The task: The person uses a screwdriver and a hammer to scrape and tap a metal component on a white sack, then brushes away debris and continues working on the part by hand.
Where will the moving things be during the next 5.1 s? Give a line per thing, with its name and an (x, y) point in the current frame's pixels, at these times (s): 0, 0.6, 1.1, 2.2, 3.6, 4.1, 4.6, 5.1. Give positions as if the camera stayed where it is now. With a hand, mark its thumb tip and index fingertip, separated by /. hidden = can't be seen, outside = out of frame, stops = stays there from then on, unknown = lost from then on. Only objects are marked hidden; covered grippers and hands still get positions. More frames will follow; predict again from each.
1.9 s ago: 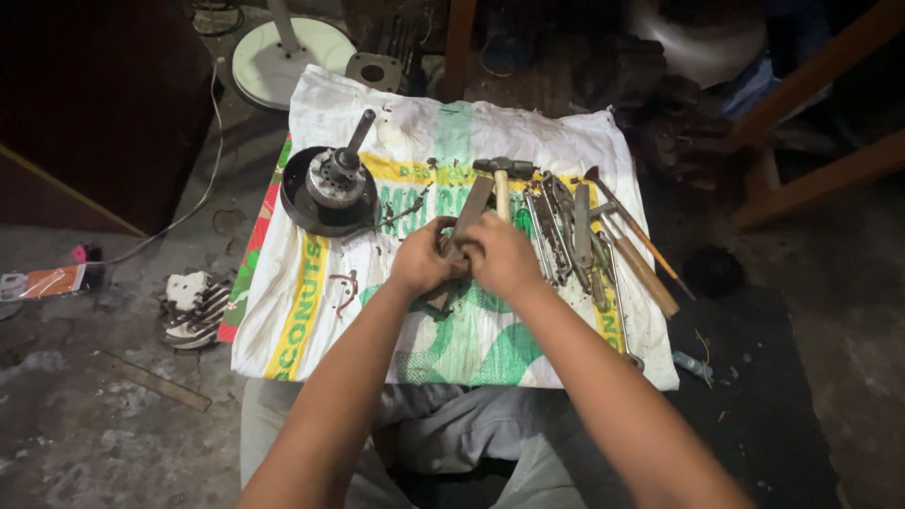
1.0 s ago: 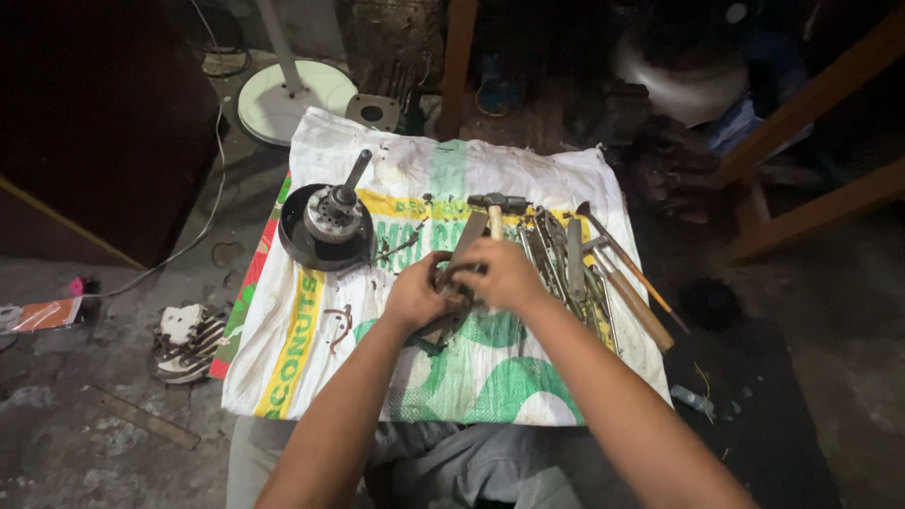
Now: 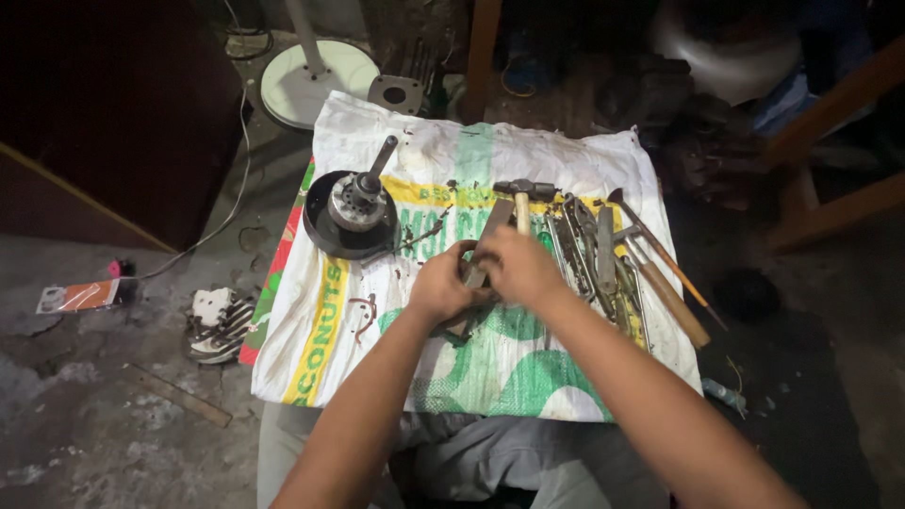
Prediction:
small flat dark metal strip: hidden hidden hidden (479, 271) (492, 237) (496, 203) (508, 196) (505, 213)
right hand: (485, 262)/(481, 255) (483, 282)/(478, 275) (483, 280)/(479, 271) (501, 294)/(481, 274) (505, 268)/(488, 243) (486, 220)/(496, 209) (494, 218)/(503, 205) (489, 236)/(499, 218)

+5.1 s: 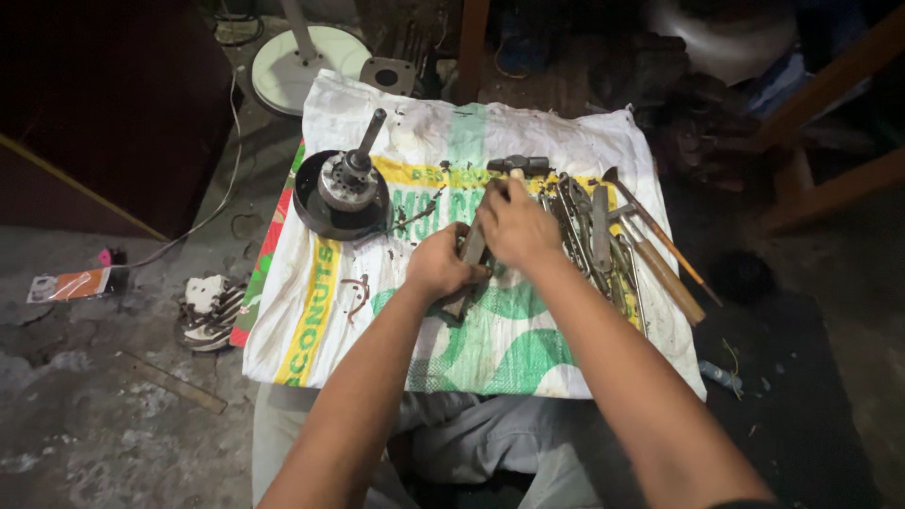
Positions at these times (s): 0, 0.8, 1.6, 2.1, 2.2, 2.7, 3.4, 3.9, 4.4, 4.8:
small flat dark metal strip: (496, 191) (493, 176) hidden hidden hidden (478, 217) (481, 207) (495, 211) (509, 214) (544, 206)
left hand: (486, 278)/(467, 239) (487, 278)/(466, 237) (480, 272)/(467, 237) (485, 277)/(470, 236) (482, 273)/(468, 236) (482, 269)/(467, 231) (482, 271)/(469, 235) (486, 278)/(470, 241) (492, 278)/(470, 241) (489, 260)/(472, 239)
right hand: (481, 214)/(490, 197) (481, 194)/(487, 177) (473, 246)/(495, 204) (475, 231)/(493, 192) (475, 252)/(486, 210) (472, 253)/(481, 213) (467, 246)/(486, 205) (462, 225)/(489, 181) (516, 242)/(527, 211) (562, 225)/(566, 204)

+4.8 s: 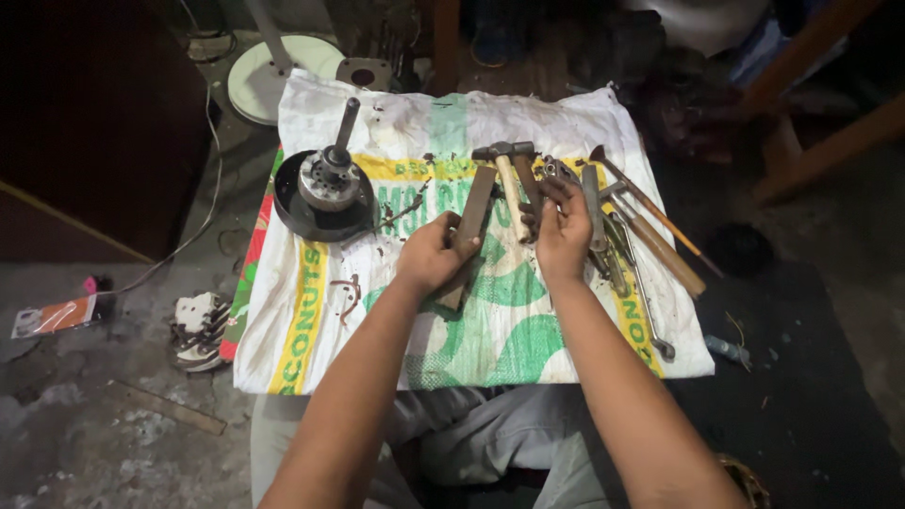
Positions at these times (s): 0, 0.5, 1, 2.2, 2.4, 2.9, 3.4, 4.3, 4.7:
small flat dark metal strip: (529, 185) (500, 200) (501, 219) (482, 222) (478, 220) (472, 225) (467, 229) (496, 201) (509, 187)
left hand: (477, 243)/(460, 224) (477, 245)/(458, 225) (478, 260)/(460, 224) (460, 262)/(449, 216) (467, 262)/(439, 241) (465, 255)/(437, 244) stops
right hand: (548, 203)/(551, 181) (516, 214)/(521, 196) (502, 230)/(499, 199) (501, 242)/(480, 214) (485, 241)/(474, 209) (503, 226)/(479, 199) (498, 240)/(471, 217) (508, 238)/(487, 212) (509, 206)/(514, 186)

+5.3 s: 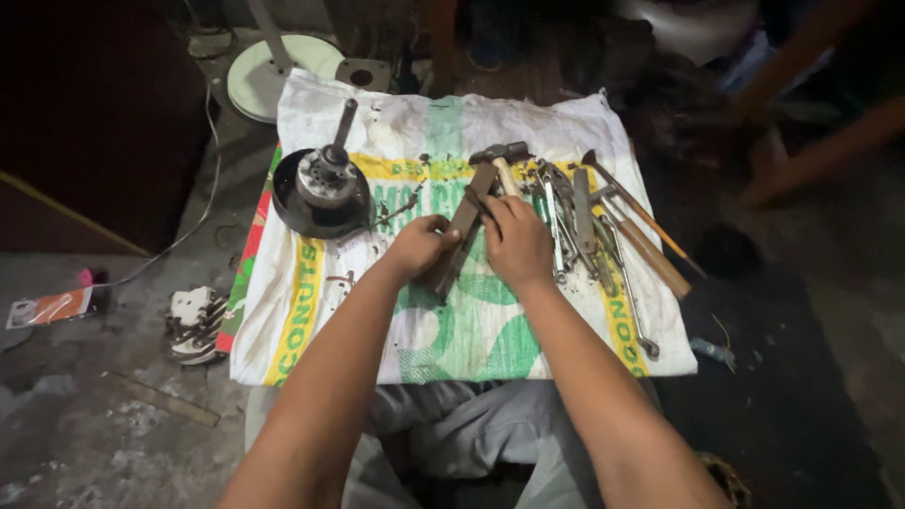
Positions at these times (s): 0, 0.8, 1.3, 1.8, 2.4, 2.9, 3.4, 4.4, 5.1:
small flat dark metal strip: (481, 205) (470, 229) (475, 204) (476, 209) hidden hidden hidden (481, 216) (463, 237)
left hand: (460, 232)/(454, 231) (468, 255)/(455, 236) (467, 254)/(452, 236) (466, 254)/(454, 237) (465, 256)/(453, 238) (462, 261)/(450, 236) (461, 256)/(449, 235) (454, 239)/(452, 236) (449, 232)/(453, 235)
right hand: (490, 217)/(488, 197) (472, 235)/(457, 212) (484, 223)/(475, 200) (480, 232)/(473, 202) (471, 248)/(466, 194) (477, 262)/(466, 209) (469, 257)/(468, 181) (485, 234)/(468, 209) (473, 242)/(466, 224)

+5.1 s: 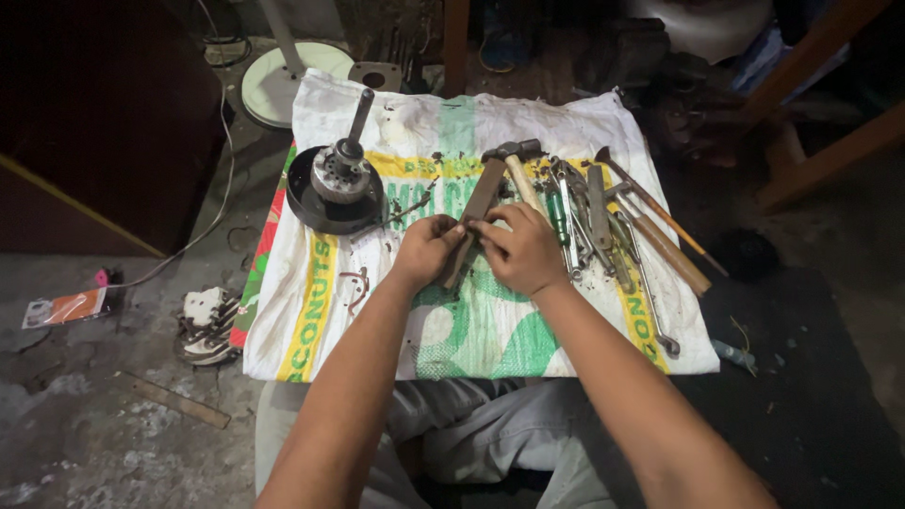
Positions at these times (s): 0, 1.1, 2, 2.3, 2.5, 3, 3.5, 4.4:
small flat dark metal strip: (478, 233) (498, 227) (478, 201) (476, 200) (474, 210) (464, 234) (476, 226) (497, 210)
left hand: (463, 230)/(466, 232) (465, 233)/(463, 230) (472, 242)/(453, 194) (473, 237)/(469, 199) (475, 239)/(475, 212) (484, 244)/(475, 229) (485, 256)/(471, 203) (458, 263)/(462, 256)
right hand: (488, 238)/(481, 220) (493, 239)/(485, 202) (482, 229)/(482, 210) (498, 211)/(507, 191) (488, 207)/(507, 185) (490, 208)/(508, 179) (485, 211)/(494, 189) (492, 216)/(493, 198)

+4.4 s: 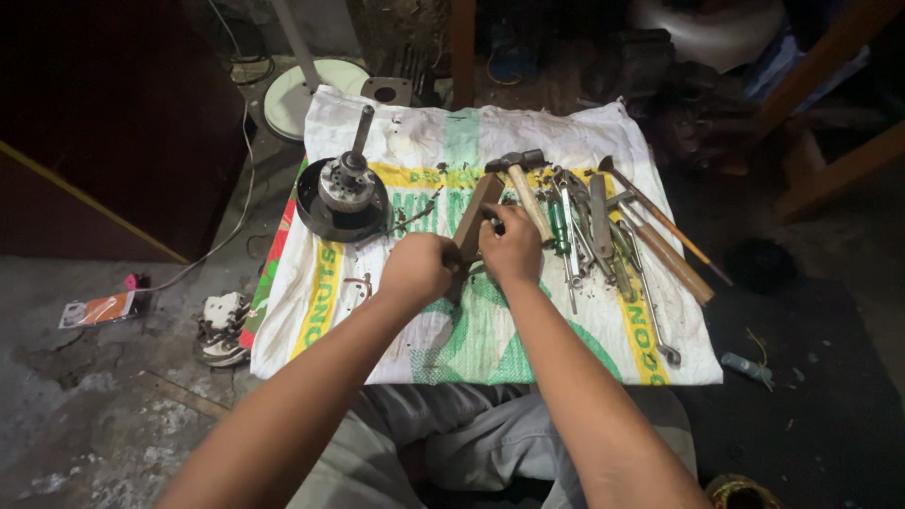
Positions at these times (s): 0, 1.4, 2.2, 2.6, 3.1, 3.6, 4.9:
small flat dark metal strip: (491, 218) (487, 222) (477, 229) (482, 223) (481, 233) stops
hammer with pale wooden handle: (520, 182) (520, 182) (520, 182) (520, 182) (516, 179) (529, 160) (504, 201)
left hand: (451, 269)/(455, 263) (464, 242)/(462, 236) (473, 235)/(464, 214) (479, 221)/(463, 219) (477, 229)/(458, 218) (476, 229)/(446, 204) (478, 233)/(442, 203)
right hand: (485, 223)/(487, 206) (480, 221)/(485, 216) (480, 222)/(480, 213) (490, 225)/(494, 217) (517, 212)/(530, 186) (539, 185)/(525, 188) (529, 219)/(526, 240)

